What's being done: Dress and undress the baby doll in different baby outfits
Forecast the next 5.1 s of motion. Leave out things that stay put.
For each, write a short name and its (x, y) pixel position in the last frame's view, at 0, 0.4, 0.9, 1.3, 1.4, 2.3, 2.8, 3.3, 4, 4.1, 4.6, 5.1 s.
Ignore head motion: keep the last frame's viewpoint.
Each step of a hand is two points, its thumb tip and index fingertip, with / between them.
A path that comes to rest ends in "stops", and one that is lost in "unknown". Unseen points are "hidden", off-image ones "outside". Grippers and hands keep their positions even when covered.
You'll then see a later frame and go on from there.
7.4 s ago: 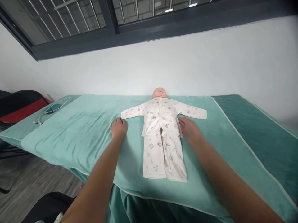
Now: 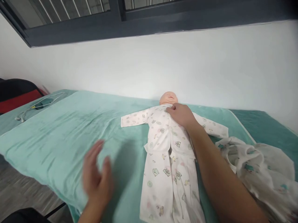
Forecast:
white printed baby shirt: (168, 130) (170, 129) (170, 130) (170, 131) (170, 131) (171, 131) (171, 131) (172, 130) (151, 123) (150, 123) (194, 130) (146, 135)
right hand: (168, 110)/(173, 114) (172, 107)/(174, 113) (175, 107)/(175, 110) (175, 107)/(177, 109) (175, 107)/(176, 109) (178, 109)/(175, 114) (176, 123)/(178, 127) (179, 123)/(179, 128) (204, 114)/(207, 122) (193, 116)/(195, 119) (202, 121)/(201, 116) (183, 112)/(177, 108)

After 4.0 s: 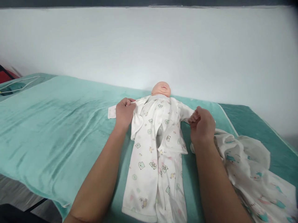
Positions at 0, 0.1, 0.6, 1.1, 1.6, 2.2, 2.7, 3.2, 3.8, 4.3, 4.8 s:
baby doll: (160, 120) (160, 120) (160, 120) (160, 120) (160, 120) (158, 120) (164, 122) (168, 125) (161, 123) (157, 121) (158, 117)
white printed baby shirt: (140, 115) (139, 116) (183, 123) (134, 128) (131, 125) (130, 125) (132, 125) (136, 127) (130, 126) (190, 132) (196, 134)
left hand: (135, 107)/(129, 109) (132, 109)/(129, 109) (124, 110)/(130, 108) (141, 105)/(144, 100) (131, 106)/(135, 103) (130, 110)/(132, 102) (125, 110)/(128, 104) (121, 114)/(123, 107) (123, 112)/(124, 103) (124, 115)/(130, 102) (184, 115)/(182, 115)
right hand: (194, 107)/(196, 115) (183, 109)/(185, 112) (192, 114)/(191, 109) (174, 104)/(168, 101) (177, 99)/(172, 97) (134, 111)/(136, 108) (136, 107)/(141, 103) (139, 105)/(144, 102) (155, 99)/(152, 103) (188, 115)/(182, 107) (189, 112)/(185, 107)

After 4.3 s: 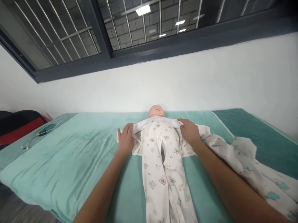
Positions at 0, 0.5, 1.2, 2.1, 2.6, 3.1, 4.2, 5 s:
baby doll: (160, 136) (160, 133) (154, 132) (156, 132) (155, 138) stops
white printed baby shirt: (184, 141) (192, 139) (189, 140) (183, 137) (171, 157) stops
white printed baby pants: (165, 172) (165, 172) (165, 172) (165, 172) (162, 176) (162, 176) (164, 180) (164, 184)
left hand: (131, 135)/(134, 124) (180, 127)/(179, 127) (164, 123)/(167, 118) (172, 124)/(175, 118) (149, 126)/(150, 123) (150, 132)/(146, 129) (146, 137)/(142, 145) (146, 139)/(143, 144)
right hand: (184, 126)/(178, 120) (184, 124)/(181, 119) (191, 124)/(187, 119) (195, 119)/(193, 117) (178, 123)/(177, 119) unknown

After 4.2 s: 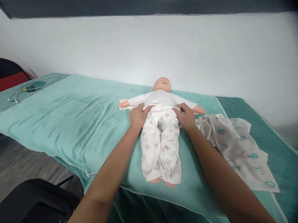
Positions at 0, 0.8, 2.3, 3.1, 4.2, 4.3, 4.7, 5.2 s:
left hand: (151, 106)/(144, 113) (150, 107)/(145, 113) (152, 107)/(145, 102) (151, 104)/(147, 95) (156, 112)/(150, 112) (156, 111)/(149, 114) (153, 110)/(147, 115) (149, 111)/(144, 118)
right hand: (174, 109)/(179, 112) (171, 128)/(173, 119) (169, 102)/(167, 101) (171, 100)/(169, 99) (160, 112)/(166, 111) (162, 111)/(167, 114) (172, 112)/(181, 122) (167, 125)/(170, 123)

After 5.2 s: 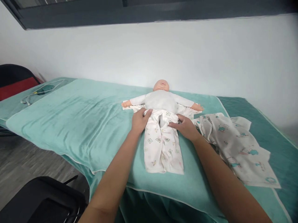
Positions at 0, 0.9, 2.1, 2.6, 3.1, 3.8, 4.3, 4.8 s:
white printed baby pants: (162, 141) (164, 135) (162, 143) (163, 150) (175, 174) (160, 180) hidden (170, 153)
left hand: (151, 110)/(146, 118) (156, 118)/(151, 117) (154, 137)/(151, 129) (158, 158)/(155, 139) (144, 178)/(159, 150) (163, 117)/(152, 92) unknown
right hand: (168, 124)/(172, 122) (167, 121)/(169, 116) (168, 146)/(168, 136) (171, 156)/(174, 152) (190, 139)/(172, 157) unknown

